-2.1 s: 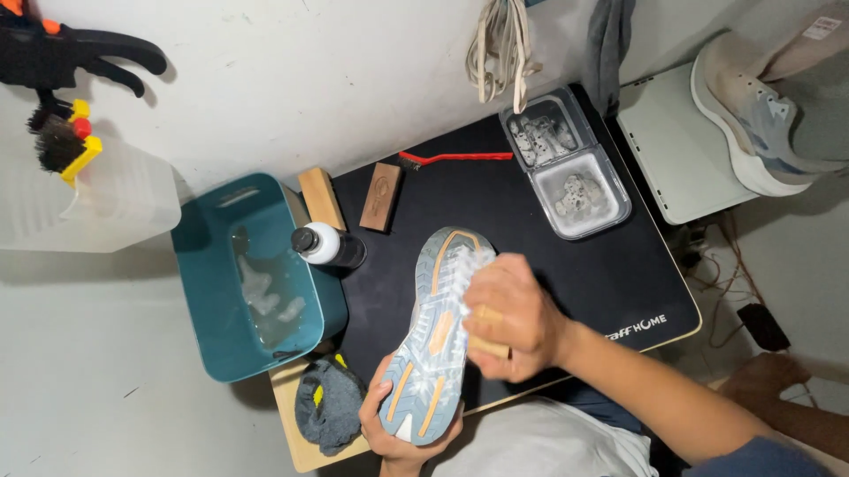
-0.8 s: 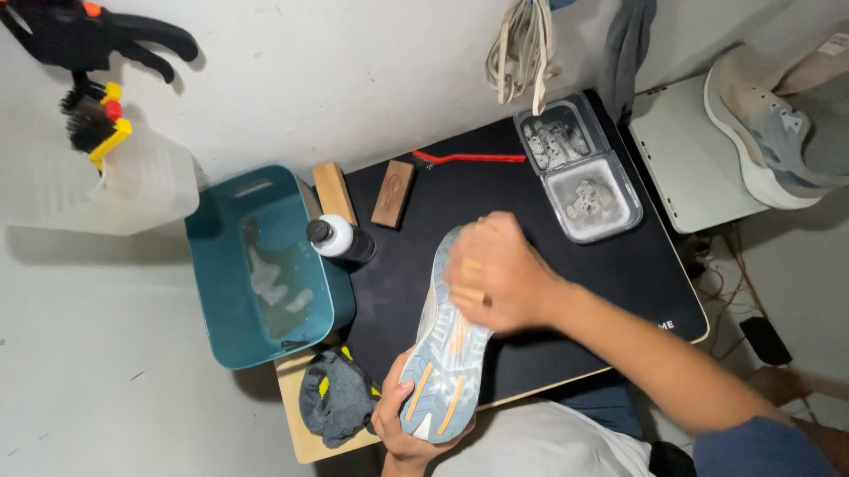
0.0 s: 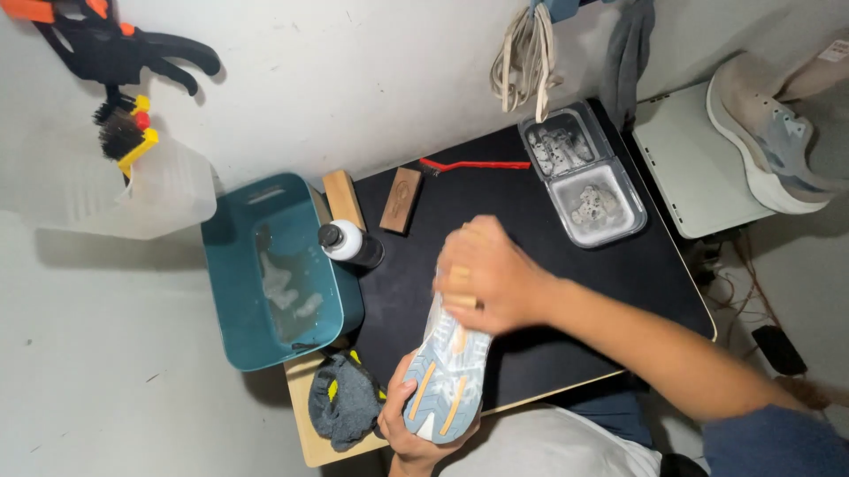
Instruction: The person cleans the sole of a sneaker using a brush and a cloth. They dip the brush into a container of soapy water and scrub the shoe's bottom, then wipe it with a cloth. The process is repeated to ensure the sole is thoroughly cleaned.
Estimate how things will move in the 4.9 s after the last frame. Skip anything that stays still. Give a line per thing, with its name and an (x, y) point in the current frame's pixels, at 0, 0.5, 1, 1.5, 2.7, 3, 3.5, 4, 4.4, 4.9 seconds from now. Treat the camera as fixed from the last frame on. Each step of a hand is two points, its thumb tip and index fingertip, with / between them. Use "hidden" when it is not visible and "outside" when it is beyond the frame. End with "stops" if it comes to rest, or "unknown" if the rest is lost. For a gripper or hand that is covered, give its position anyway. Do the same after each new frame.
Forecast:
sneaker with blue and orange sole: (454, 338) (469, 334) (471, 336) (471, 336) (478, 345) stops
wooden brush with blue-white bristles: (463, 277) (492, 245) (541, 268) (555, 286) (592, 317) (593, 311) (536, 335) (478, 354) (490, 353) (524, 335)
left hand: (479, 403)/(411, 382) (483, 408)/(423, 384) (479, 407)/(430, 387) (486, 413)/(429, 388) (495, 406)/(431, 390) (506, 414)/(418, 363) (483, 414)/(428, 374) (449, 400)/(423, 372) (462, 395)/(423, 372) (487, 429)/(420, 374)
right hand: (443, 303)/(442, 292) (471, 255)/(467, 244) (540, 257)/(526, 258) (557, 279)/(542, 277) (622, 309)/(587, 307) (620, 300)/(586, 301) (519, 355)/(517, 331) (455, 397)/(454, 358) (468, 397)/(468, 349) (508, 363)/(511, 326)

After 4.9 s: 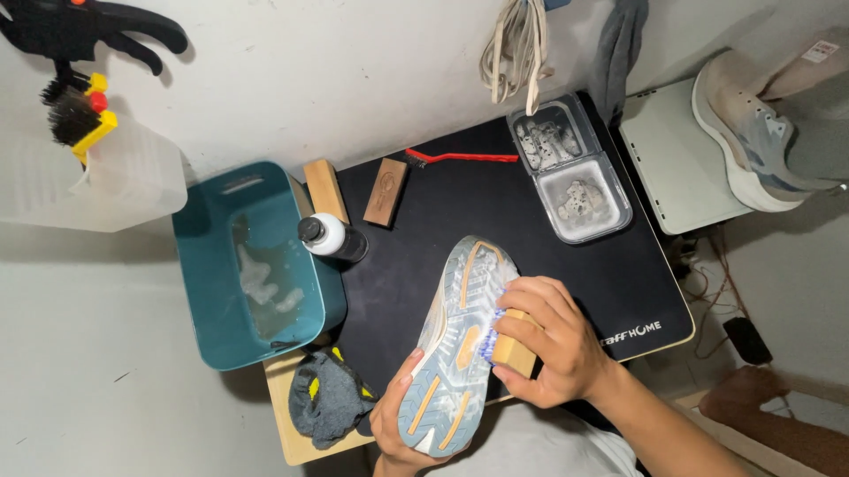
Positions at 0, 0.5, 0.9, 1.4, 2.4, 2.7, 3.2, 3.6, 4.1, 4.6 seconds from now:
wooden brush with blue-white bristles: (512, 337) (488, 341) (465, 264) (449, 340) (470, 261) (473, 250) (468, 253) (495, 370) (542, 267) (559, 269)
left hand: (473, 431)/(405, 376) (471, 427)/(405, 377) (463, 424)/(415, 382) (428, 397)/(400, 384) (412, 459)/(411, 374) (431, 433)/(418, 377) (441, 443)/(411, 375) (439, 397)/(417, 379) (434, 428)/(416, 371) (436, 428)/(414, 373)
right hand: (496, 366)/(499, 327) (471, 378)/(470, 335) (447, 290)/(446, 263) (439, 391)/(430, 362) (453, 279)/(449, 264) (455, 259)/(451, 247) (446, 265)/(449, 255) (489, 418)/(471, 390) (592, 249)/(535, 247) (614, 247)/(551, 253)

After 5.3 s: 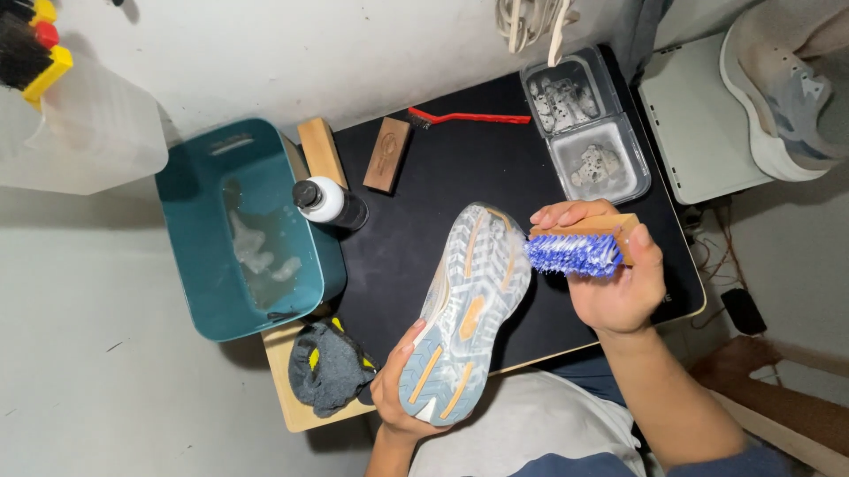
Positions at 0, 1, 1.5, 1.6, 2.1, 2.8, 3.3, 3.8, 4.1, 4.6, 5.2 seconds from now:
sneaker with blue and orange sole: (466, 314) (471, 304) (474, 302) (471, 305) (474, 307) (471, 312) (477, 314) (476, 313) (476, 314) (478, 325) (477, 328)
wooden brush with blue-white bristles: (581, 246) (478, 366) (482, 361) (516, 257) (490, 337) (519, 257) (530, 257) (591, 259) (589, 272) (555, 295) (477, 323)
left hand: (471, 404)/(410, 348) (475, 396)/(413, 339) (475, 390)/(415, 340) (481, 392)/(416, 341) (471, 387)/(414, 342) (482, 395)/(418, 348) (483, 398)/(425, 349) (484, 393)/(419, 343) (484, 397)/(419, 343) (488, 412)/(421, 357) (456, 405)/(413, 366)
right hand: (641, 228)/(564, 231) (465, 410)/(458, 385) (461, 386)/(463, 362) (483, 270)/(492, 252) (455, 370)/(463, 339) (491, 265)/(500, 250) (524, 266)/(519, 239) (614, 259)/(590, 239) (586, 292)/(591, 257) (532, 310)/(541, 281) (448, 374)/(471, 345)

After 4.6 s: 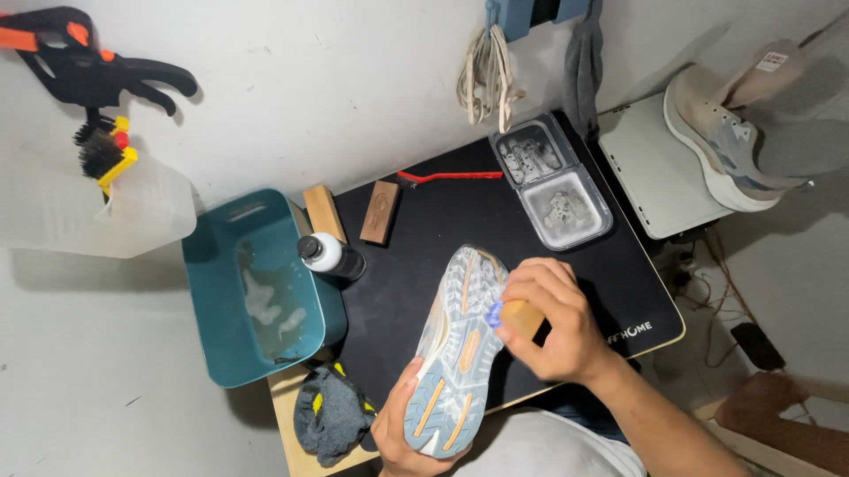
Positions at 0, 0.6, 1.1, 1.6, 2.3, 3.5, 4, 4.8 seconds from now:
sneaker with blue and orange sole: (459, 350) (452, 346) (450, 348) (455, 348) (455, 346) (460, 335) (461, 343) (461, 379)
wooden brush with blue-white bristles: (517, 313) (452, 342) (455, 305) (468, 270) (452, 360) (571, 333) (560, 338) (482, 278)
left hand: (474, 432)/(409, 381) (435, 415)/(398, 384) (466, 430)/(401, 378) (465, 433)/(404, 382) (423, 412)/(403, 385) (465, 362)/(402, 363) (488, 398)/(399, 370) (479, 465)/(413, 420)
right hand: (498, 327)/(505, 302) (428, 389)/(449, 363) (431, 341)/(441, 318) (439, 290)/(452, 276) (431, 409)/(450, 385) (544, 363)/(553, 339) (548, 362)/(554, 342) (453, 287)/(467, 278)

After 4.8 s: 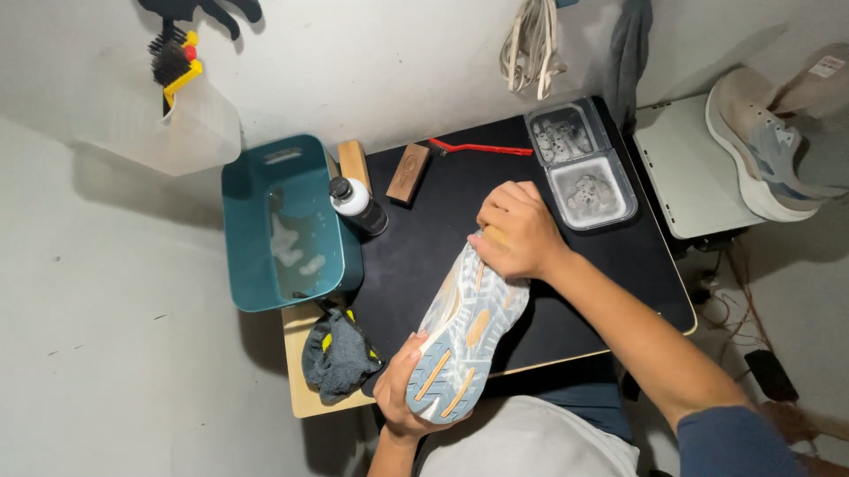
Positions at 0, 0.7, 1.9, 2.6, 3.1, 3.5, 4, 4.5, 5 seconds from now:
sneaker with blue and orange sole: (468, 325) (463, 309) (473, 304) (467, 306) (463, 303) (454, 308) (456, 310) (455, 310) (461, 316)
wooden brush with blue-white bristles: (501, 232) (482, 233) (500, 246) (528, 272) (559, 263) (552, 280) (607, 277) (594, 274) (594, 274)
left hand: (474, 406)/(417, 354) (460, 376)/(408, 333) (443, 378)/(422, 333) (456, 366)/(417, 336) (466, 386)/(412, 339) (458, 386)/(400, 347) (459, 392)/(401, 350) (461, 396)/(396, 347) (333, 341)/(321, 335)
right hand: (472, 238)/(487, 230) (448, 251)/(471, 242) (471, 256)/(486, 243) (542, 261)/(520, 278) (575, 269)/(558, 246) (523, 316)/(562, 277) (597, 289)/(630, 272) (480, 344)/(493, 302) (493, 339)/(521, 294)

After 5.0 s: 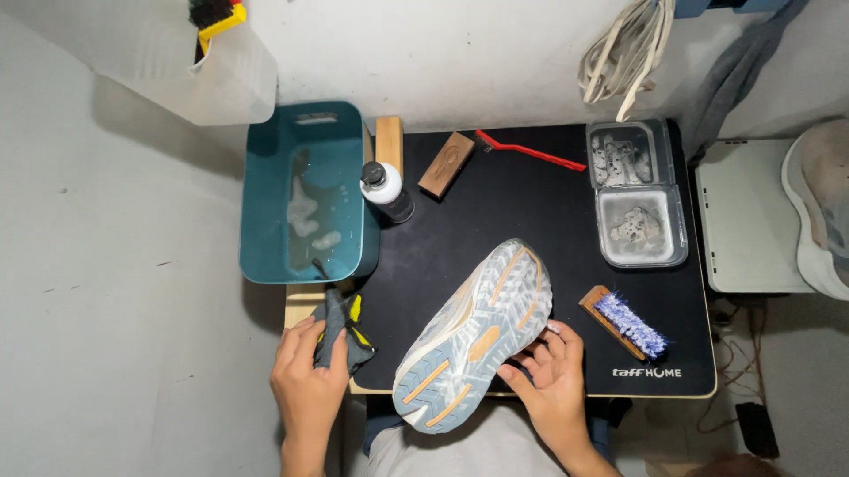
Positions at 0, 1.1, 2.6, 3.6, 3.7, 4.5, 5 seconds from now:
gray and yellow cloth: (340, 331) (521, 254) (456, 391) (448, 389) (446, 379) (473, 341) (496, 262)
left hand: (337, 334)/(326, 326) (517, 273)/(507, 260) (453, 430)/(404, 389) (436, 400)/(382, 351) (442, 405)/(388, 355) (454, 408)/(389, 348) (449, 402)/(383, 352)
right hand: (504, 368)/(544, 327) (455, 390)/(518, 306) (482, 365)/(470, 367) (487, 435)/(450, 400) (441, 444)/(447, 364) (469, 372)/(460, 326) (503, 263)/(488, 241)

